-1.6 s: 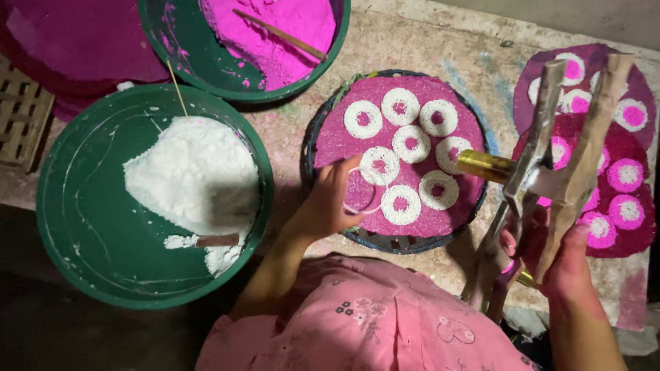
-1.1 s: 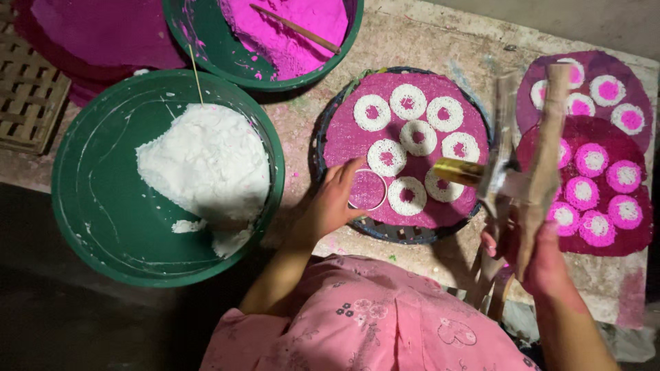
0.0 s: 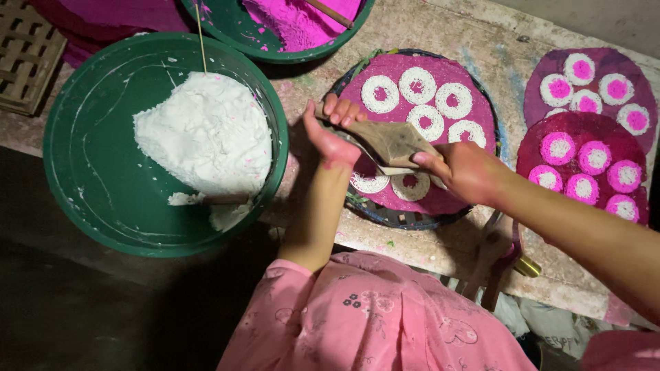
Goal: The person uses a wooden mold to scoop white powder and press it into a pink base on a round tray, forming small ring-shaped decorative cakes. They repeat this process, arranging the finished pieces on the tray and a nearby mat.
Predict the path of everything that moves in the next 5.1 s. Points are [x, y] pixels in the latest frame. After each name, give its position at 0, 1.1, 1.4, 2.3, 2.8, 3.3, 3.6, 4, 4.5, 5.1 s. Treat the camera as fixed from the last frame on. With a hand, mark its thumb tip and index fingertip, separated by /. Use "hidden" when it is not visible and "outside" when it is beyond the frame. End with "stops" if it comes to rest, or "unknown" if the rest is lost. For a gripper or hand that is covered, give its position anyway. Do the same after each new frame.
wooden dough press with brass nozzle: [387, 144] [504, 154] [521, 171] [374, 274] [278, 299] [155, 177] [117, 175] [117, 186] [110, 182] [178, 175]
thin white guide ring: [369, 176] [372, 173] [369, 166] [353, 125] stops
flat wooden spatula: [225, 199] [225, 199] [225, 199] [225, 199] [225, 199] [225, 199] [201, 189] [191, 172] [194, 164] [200, 150]
left hand: [309, 99]/[327, 114] [377, 198]/[362, 140] [374, 188]/[358, 134] [380, 257]/[376, 253] [229, 312]/[252, 279] [178, 204]/[202, 201] [138, 187]/[126, 175] [142, 188]/[122, 175] [139, 184]/[116, 170] [198, 190]/[161, 146]
right hand: [417, 158]/[437, 173] [543, 193]/[506, 215] [552, 212]/[502, 209] [417, 296]/[439, 253] [332, 327]/[347, 297] [193, 113]/[147, 84] [228, 197]/[229, 190] [207, 171]/[212, 164] [264, 184]/[260, 182] [225, 149]/[213, 141]

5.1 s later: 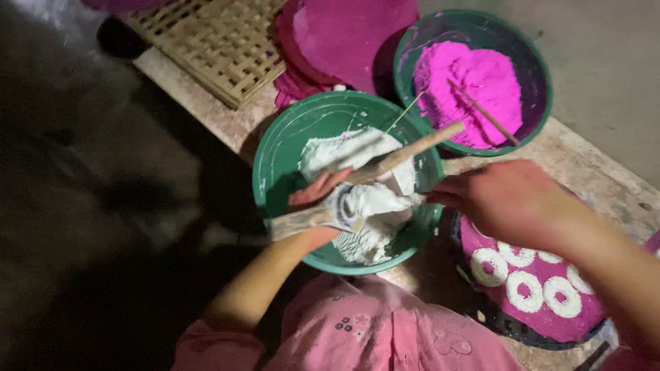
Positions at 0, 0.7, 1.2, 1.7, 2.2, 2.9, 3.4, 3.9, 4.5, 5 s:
wooden dough press with brass nozzle: [345, 201] [358, 190] [335, 170] [344, 158] [472, 212] [569, 340] [607, 338] outside [534, 306] [547, 264]
round dark tray with pink liner: [531, 268] [531, 268] [531, 268] [531, 268] [531, 268] [531, 268] [531, 268] [521, 254] [551, 254] [551, 254]
flat wooden spatula: [421, 198] [397, 203] [382, 207] [387, 208] [375, 220] [359, 236] stops
left hand: [354, 220]/[345, 174] [364, 215]/[365, 168] [349, 175]/[336, 141] [355, 168]/[315, 117] [437, 247]/[453, 251] [543, 358]/[568, 318] [521, 231]/[527, 199] [456, 237]/[451, 217] [515, 206]/[563, 214] [491, 187]/[502, 191]
right hand: [452, 208]/[431, 195] [396, 221]/[389, 203] [392, 217]/[378, 185] [396, 220]/[390, 195] [550, 222]/[525, 167] [589, 365]/[636, 350] outside/[564, 359] outside/[589, 358] [594, 352]/[532, 346] [577, 294]/[558, 330]

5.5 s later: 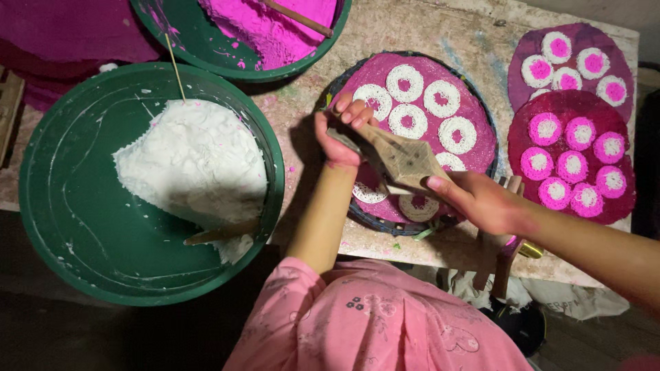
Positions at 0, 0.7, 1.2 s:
wooden dough press with brass nozzle: [400, 162] [401, 166] [516, 170]
left hand: [325, 108]/[337, 110] [327, 115]/[344, 115] [386, 208]/[356, 162]
right hand: [432, 180]/[436, 198] [433, 181]/[442, 201] [553, 225]/[497, 213]

